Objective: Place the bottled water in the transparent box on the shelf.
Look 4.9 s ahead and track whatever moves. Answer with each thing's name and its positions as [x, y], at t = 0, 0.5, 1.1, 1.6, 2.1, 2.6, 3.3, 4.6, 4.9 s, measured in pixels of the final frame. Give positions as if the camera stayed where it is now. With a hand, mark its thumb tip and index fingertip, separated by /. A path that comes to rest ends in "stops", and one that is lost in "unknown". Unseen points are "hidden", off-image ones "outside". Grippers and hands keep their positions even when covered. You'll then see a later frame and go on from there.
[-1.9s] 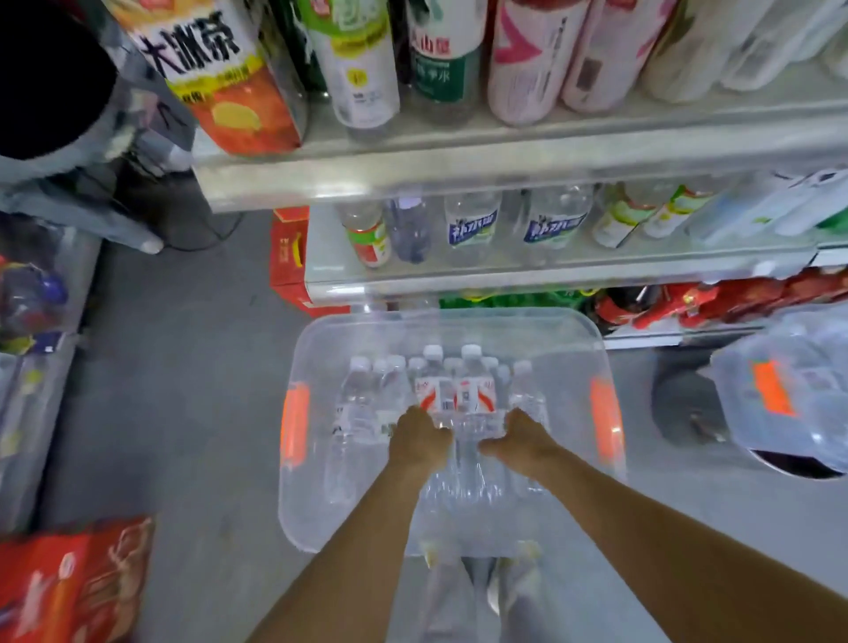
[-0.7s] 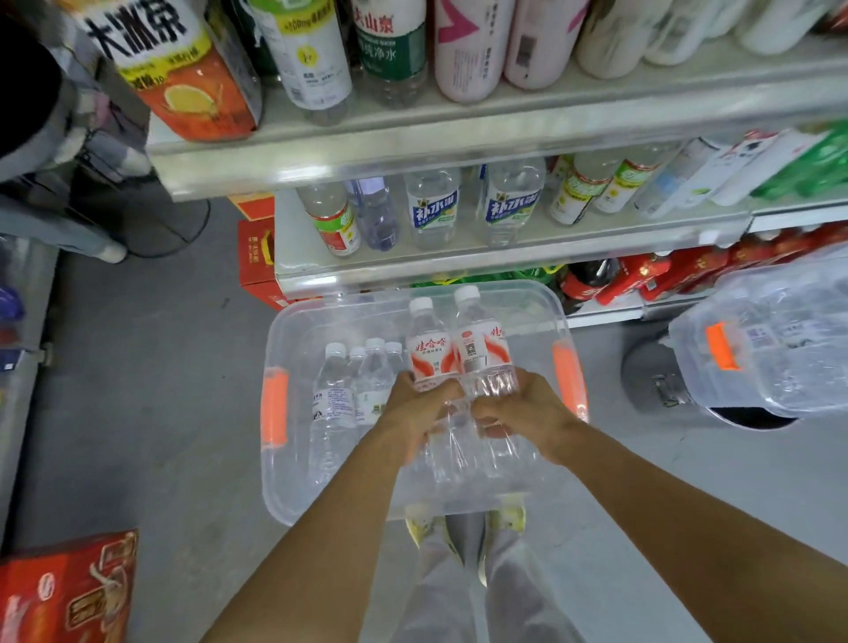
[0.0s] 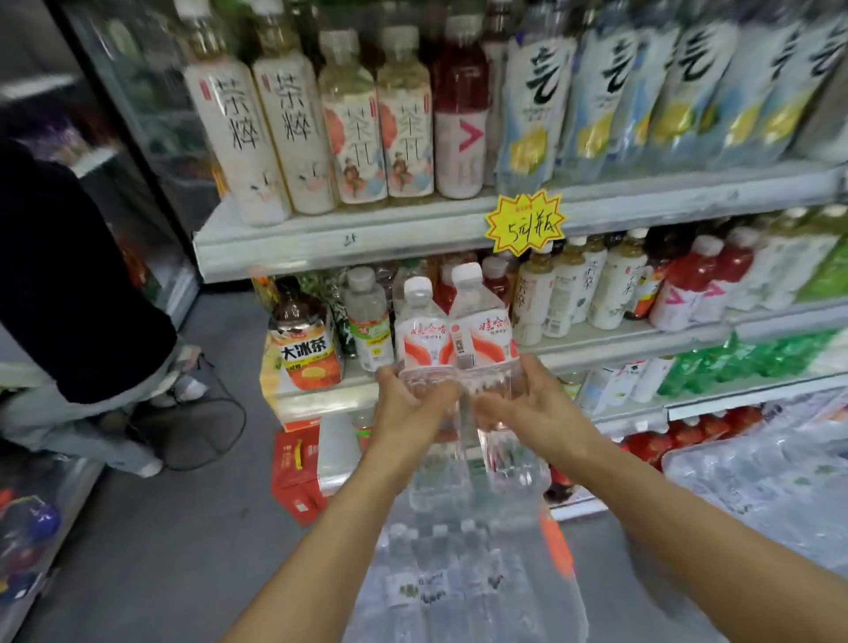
red-label water bottle: [492, 375] [538, 108] outside outside outside outside hidden hidden hidden
red-label water bottle: [428, 388] [431, 189] outside outside outside outside outside outside outside
left hand: [464, 381]/[419, 362] [467, 174]/[409, 142] outside outside outside outside outside outside outside
right hand: [471, 398]/[483, 361] [501, 128]/[532, 94] outside outside outside outside outside outside outside

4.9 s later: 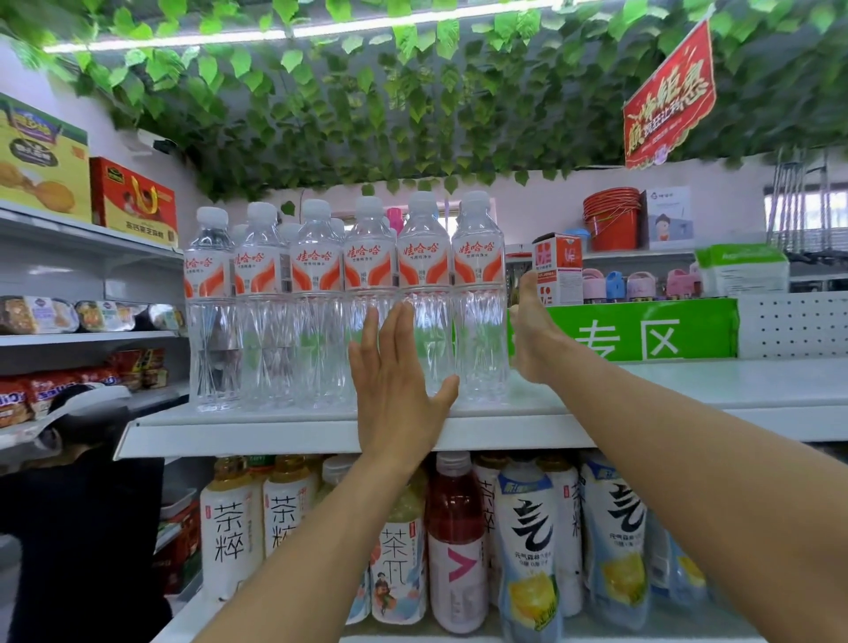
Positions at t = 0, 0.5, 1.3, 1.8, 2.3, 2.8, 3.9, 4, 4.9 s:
red-label water bottle: [480, 297] [481, 296] [478, 296] [478, 293] [513, 282] stops
left hand: [455, 370]/[401, 303] [455, 370]/[399, 303] [452, 372]/[398, 305] [453, 375]/[404, 309] outside/[346, 601] outside outside outside outside
right hand: [527, 268]/[507, 298] [511, 270]/[489, 298] [462, 347]/[485, 304] [466, 349]/[498, 305] [472, 620]/[471, 574] outside outside outside outside

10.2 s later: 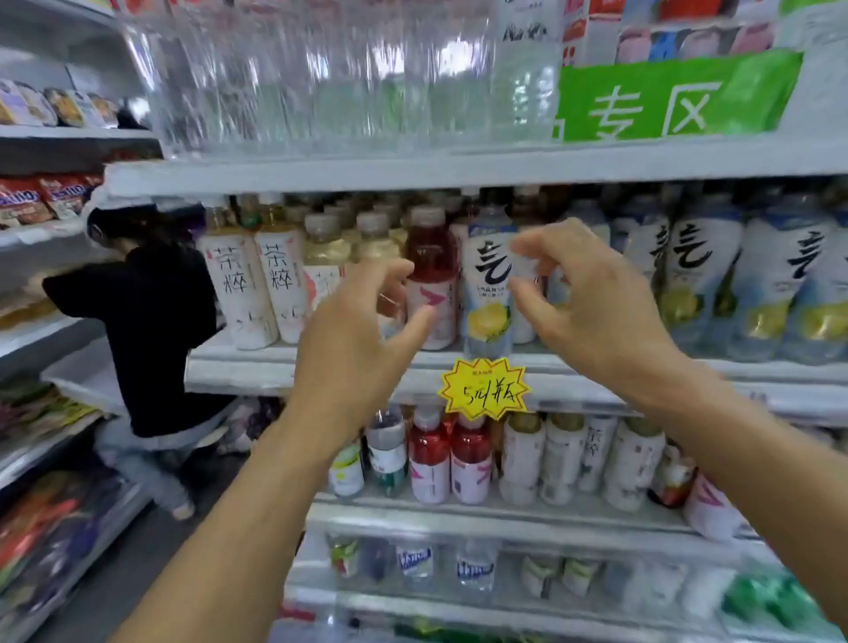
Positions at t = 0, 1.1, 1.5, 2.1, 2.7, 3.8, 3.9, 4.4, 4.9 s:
white-label water bottle: hidden outside outside outside [445, 435] outside outside [588, 20] outside
white-label water bottle: hidden outside outside outside [344, 488] [519, 195] [519, 194] [524, 168] [543, 125]
left hand: [431, 306]/[416, 267] outside outside [341, 579]/[347, 587] [365, 341]/[368, 374] [519, 44]/[525, 86] [523, 44]/[526, 84] [518, 7]/[521, 54] outside/[541, 29]
right hand: [514, 278]/[511, 246] outside outside outside [425, 438]/[429, 407] [577, 37]/[590, 23] [570, 69]/[601, 42] [552, 82]/[578, 66] [532, 90]/[545, 86]

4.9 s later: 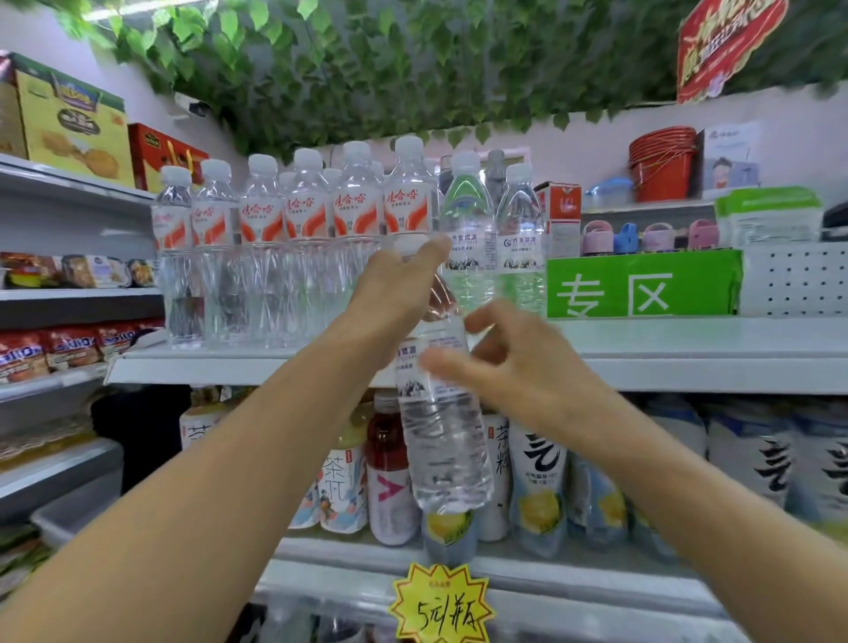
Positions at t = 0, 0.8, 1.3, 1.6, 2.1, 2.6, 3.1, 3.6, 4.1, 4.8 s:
white-label water bottle: [436, 375] [545, 226] [536, 247] [537, 249] [534, 249] [533, 249] [527, 250] [526, 250] [524, 250] [527, 241]
left hand: [444, 232]/[451, 285] [485, 307]/[472, 244] [482, 146]/[456, 125] [488, 150]/[469, 166] [484, 143]/[469, 163] [493, 180]/[473, 144] [494, 192]/[473, 137] [496, 292]/[472, 212] [476, 335]/[460, 261] [426, 440]/[417, 400]
right hand: [415, 356]/[458, 326] [509, 265]/[551, 225] [503, 280]/[556, 236] [505, 296]/[560, 254] [504, 292]/[555, 250] [502, 302]/[563, 247] [501, 303]/[555, 249] [502, 317]/[542, 280] [501, 317]/[542, 279] [503, 412]/[517, 359]

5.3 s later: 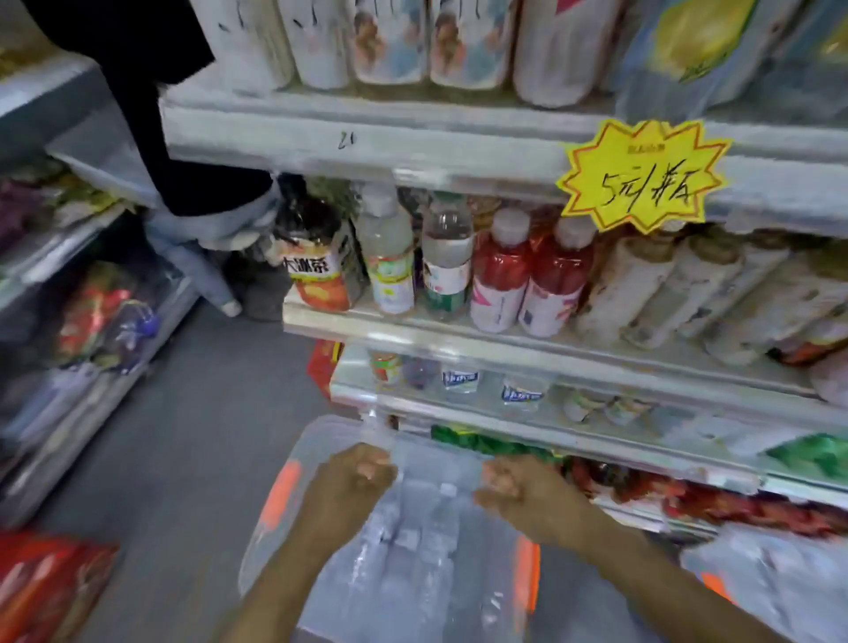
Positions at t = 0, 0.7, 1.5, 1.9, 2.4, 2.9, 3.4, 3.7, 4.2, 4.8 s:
white-label water bottle: hidden [437, 552] [475, 508] outside hidden hidden hidden hidden hidden hidden
white-label water bottle: hidden [390, 528] [401, 479] [655, 374] hidden hidden hidden hidden hidden hidden
left hand: [395, 477]/[390, 479] [398, 555]/[364, 513] [436, 520]/[430, 464] [771, 427]/[637, 322] unknown
right hand: [472, 496]/[487, 495] [414, 569]/[451, 559] [450, 534]/[424, 501] outside/[733, 371] unknown

